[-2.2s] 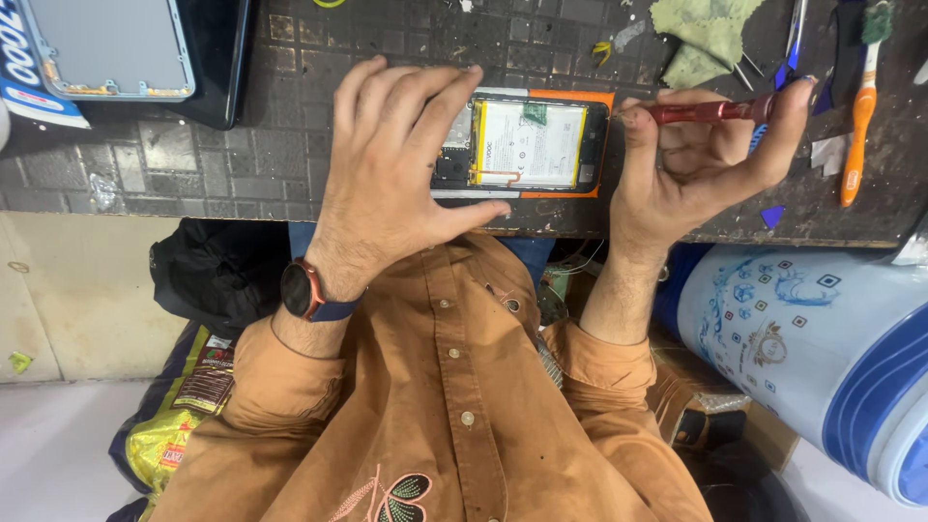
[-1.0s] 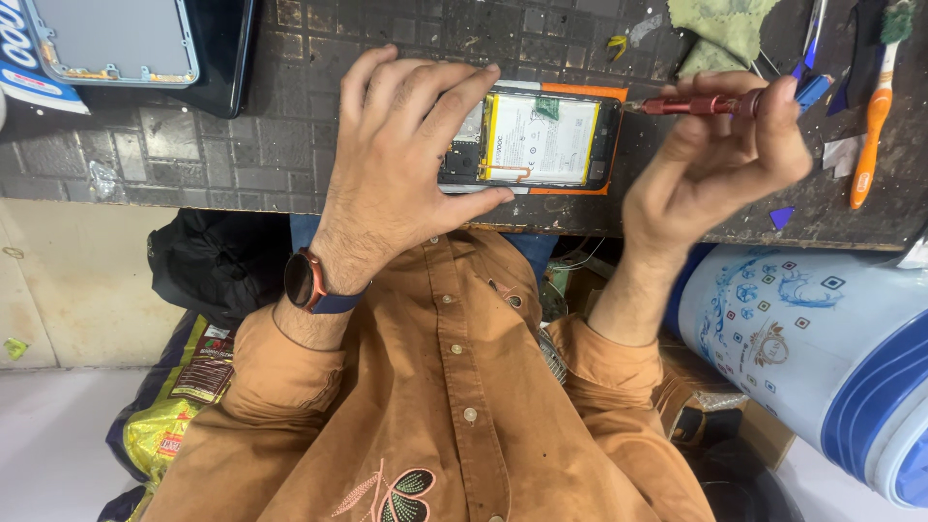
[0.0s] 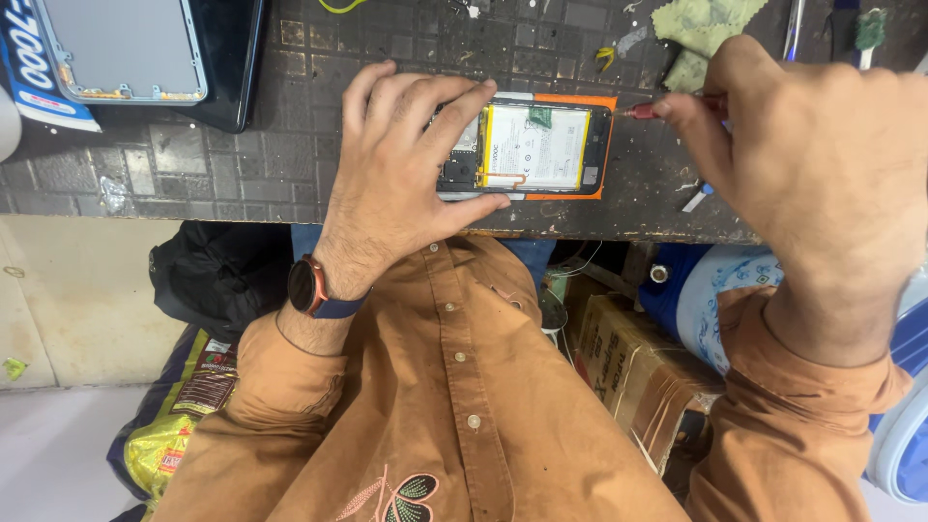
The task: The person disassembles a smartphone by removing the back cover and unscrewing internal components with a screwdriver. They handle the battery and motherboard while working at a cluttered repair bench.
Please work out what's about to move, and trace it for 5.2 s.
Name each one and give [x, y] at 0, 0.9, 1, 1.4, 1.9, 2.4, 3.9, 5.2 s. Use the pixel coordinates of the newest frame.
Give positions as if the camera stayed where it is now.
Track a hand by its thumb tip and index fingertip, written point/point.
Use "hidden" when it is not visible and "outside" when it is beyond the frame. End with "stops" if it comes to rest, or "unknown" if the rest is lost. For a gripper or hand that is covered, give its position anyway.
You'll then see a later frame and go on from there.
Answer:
red precision screwdriver: [696, 109] [690, 98] [692, 96] [687, 117] [719, 117] [728, 122] [724, 235] [703, 282]
left hand: [502, 205]/[488, 87] [503, 203]/[487, 87] [503, 204]/[488, 86] [508, 175]/[477, 80] [465, 24]/[446, 2] [456, 10]/[437, 3] [559, 170]/[577, 203] [558, 179]/[561, 212]
right hand: [675, 111]/[735, 98] [666, 107]/[716, 78] [664, 105]/[722, 83] [660, 111]/[720, 92] [696, 111]/[766, 98] [711, 114]/[786, 99] [659, 225]/[890, 259] [623, 241]/[885, 317]

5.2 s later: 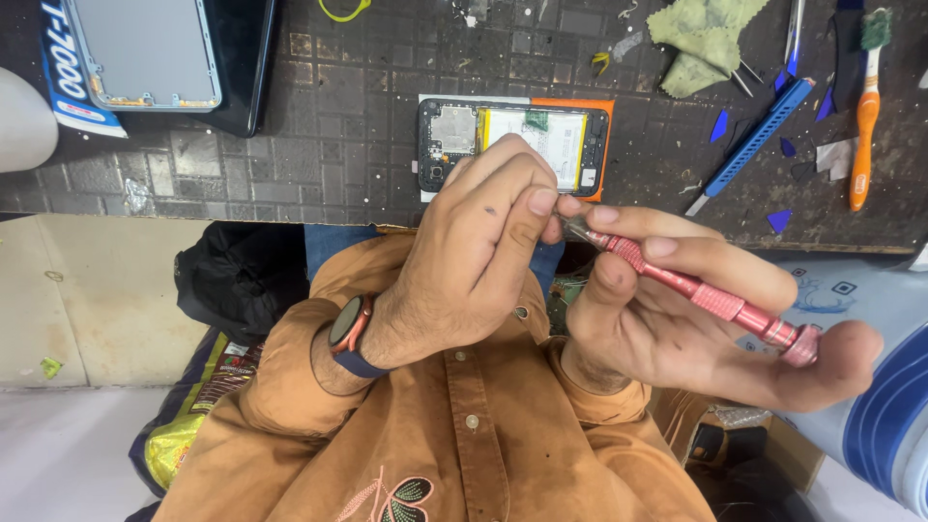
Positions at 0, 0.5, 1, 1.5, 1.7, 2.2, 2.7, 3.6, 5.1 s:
red precision screwdriver: [690, 290] [694, 277] [744, 199] [682, 180] [678, 178] [677, 184] [680, 178] [670, 173] [601, 190]
left hand: [541, 185]/[550, 217] [538, 181]/[550, 220] [523, 190]/[493, 126] [508, 197]/[479, 99] [509, 196]/[478, 100] [503, 193]/[476, 101] [505, 194]/[476, 103] [505, 194]/[477, 105] [508, 198]/[477, 117]
right hand: [611, 247]/[879, 329] [595, 232]/[892, 327] [676, 177]/[874, 230] [643, 173]/[772, 190] [642, 173]/[766, 189] [656, 160]/[706, 162] [664, 176]/[726, 173] [654, 177]/[716, 173] [590, 189]/[603, 190]

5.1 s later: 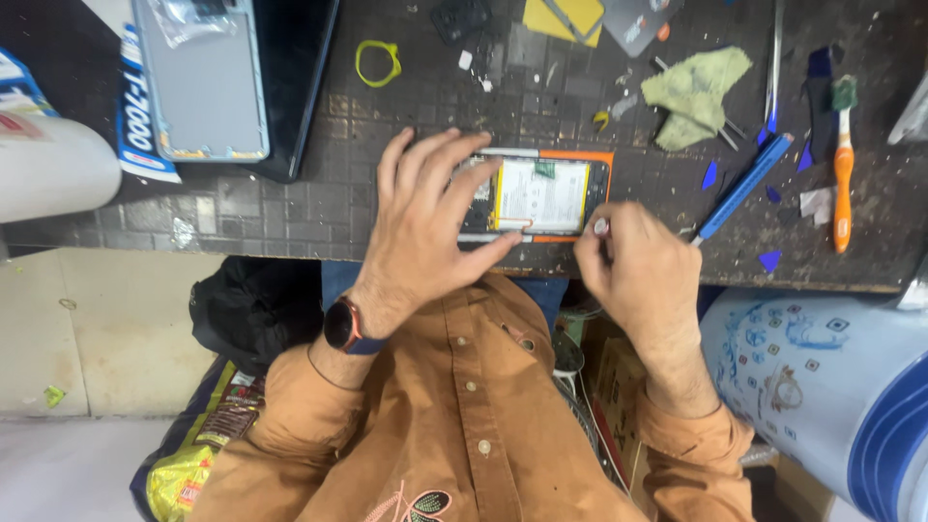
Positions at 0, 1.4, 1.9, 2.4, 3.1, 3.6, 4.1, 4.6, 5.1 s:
red precision screwdriver: [600, 228] [587, 309] [681, 318] [692, 302] [671, 308] [677, 312] [713, 292] [665, 264] [656, 267]
left hand: [516, 234]/[489, 163] [540, 280]/[546, 277] [526, 242]/[538, 258] [525, 234]/[543, 252] [530, 246]/[545, 254] [537, 251]/[550, 249] [515, 255]/[541, 240] [541, 255]/[514, 175] [539, 253]/[511, 173]
right hand: [590, 227]/[602, 228] [553, 283]/[565, 267] [663, 312]/[687, 293] [621, 279]/[811, 298] [597, 270]/[790, 322] [602, 271]/[804, 331] [646, 267]/[833, 310] [617, 250]/[744, 267] [610, 249]/[730, 267]

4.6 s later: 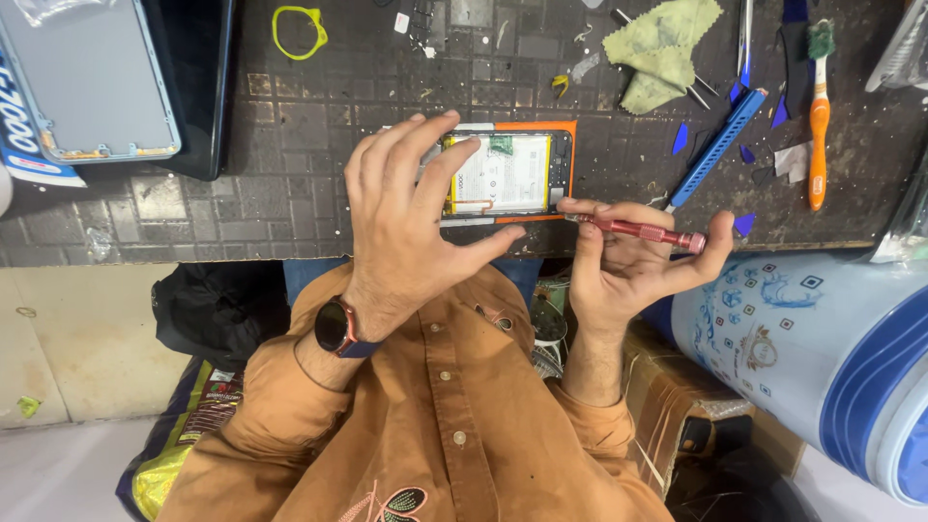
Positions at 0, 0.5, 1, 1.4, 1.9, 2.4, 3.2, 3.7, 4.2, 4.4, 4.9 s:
red precision screwdriver: [638, 231] [629, 234] [633, 230] [616, 237] [574, 221] [611, 232] [614, 229] [613, 230] [604, 234] [609, 236] [602, 240]
left hand: [510, 229]/[472, 145] [507, 227]/[470, 143] [505, 225]/[471, 141] [505, 223]/[471, 140] [503, 222]/[469, 140] [504, 219]/[470, 141] [504, 221]/[469, 142] [502, 221]/[466, 144] [497, 216]/[460, 143] [449, 118]/[417, 78] [417, 48]/[402, 40]
right hand: [590, 218]/[718, 228] [582, 217]/[703, 230] [585, 217]/[707, 227] [572, 220]/[670, 228] [562, 222]/[589, 219] [588, 238]/[635, 223] [600, 233]/[642, 217] [585, 229]/[650, 244] [595, 241]/[611, 228] [597, 244]/[606, 231] [588, 247]/[593, 228]

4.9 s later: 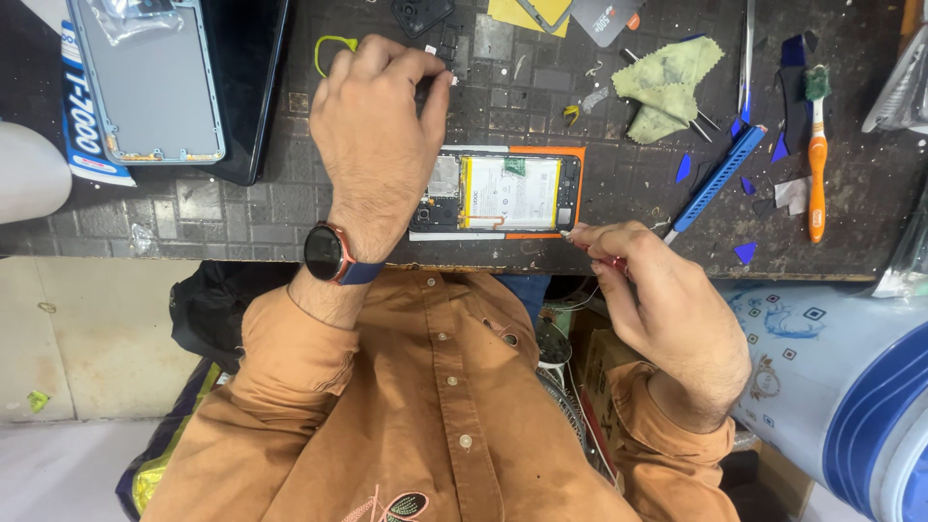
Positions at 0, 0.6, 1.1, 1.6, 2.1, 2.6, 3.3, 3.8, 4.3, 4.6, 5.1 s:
red precision screwdriver: [609, 258] [608, 256] [606, 257] [607, 257] [610, 259] [610, 259] [610, 257] [611, 258] [624, 222] [679, 215] [664, 277]
left hand: [444, 79]/[432, 71] [439, 78]/[418, 61] [434, 69]/[420, 66] [434, 73]/[423, 65] [410, 52]/[401, 49] [438, 69]/[429, 63] [437, 52]/[426, 37] [443, 41]/[437, 38] [427, 52]/[432, 75] [476, 149]/[493, 152] [498, 231]/[507, 277]
right hand: [595, 265]/[600, 247] [595, 263]/[600, 248] [593, 263]/[599, 249] [594, 263]/[603, 249] [596, 261]/[602, 249] [594, 263]/[602, 251] [594, 264]/[600, 251] [596, 261]/[601, 248] [611, 225]/[649, 197] [644, 213]/[753, 184] [595, 264]/[826, 298]

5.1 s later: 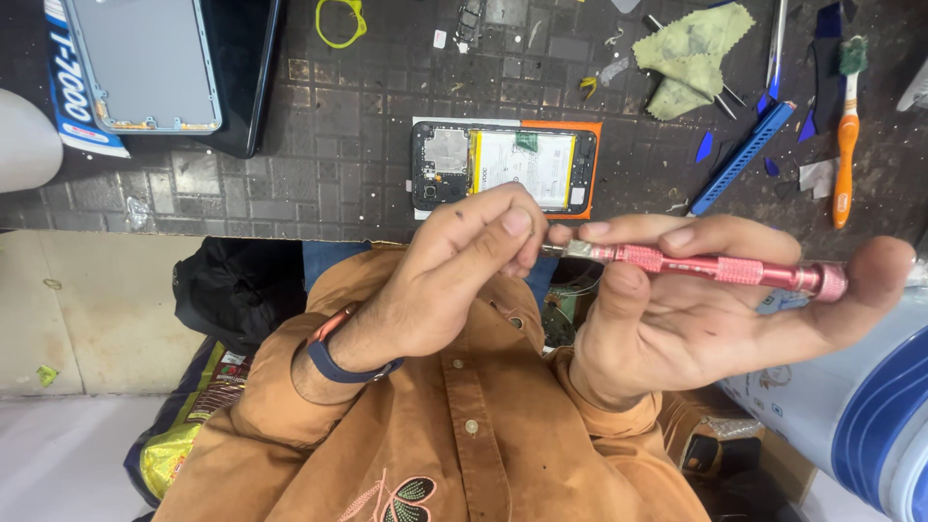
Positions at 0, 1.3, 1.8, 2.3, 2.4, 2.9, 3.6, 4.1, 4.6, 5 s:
red precision screwdriver: [699, 267] [698, 269] [730, 192] [700, 161] [697, 161] [703, 148] [693, 134] [685, 140] stops
left hand: [517, 213]/[524, 262] [523, 216]/[552, 249] [540, 201]/[536, 175] [530, 191]/[512, 136] [527, 192]/[503, 133] [520, 212]/[489, 131] stops
right hand: [625, 251]/[879, 294] [616, 244]/[874, 296] [694, 178]/[852, 205] [667, 153]/[785, 132] [666, 154]/[781, 128] [659, 142]/[799, 139] [639, 130]/[793, 124] [634, 130]/[777, 135] stops

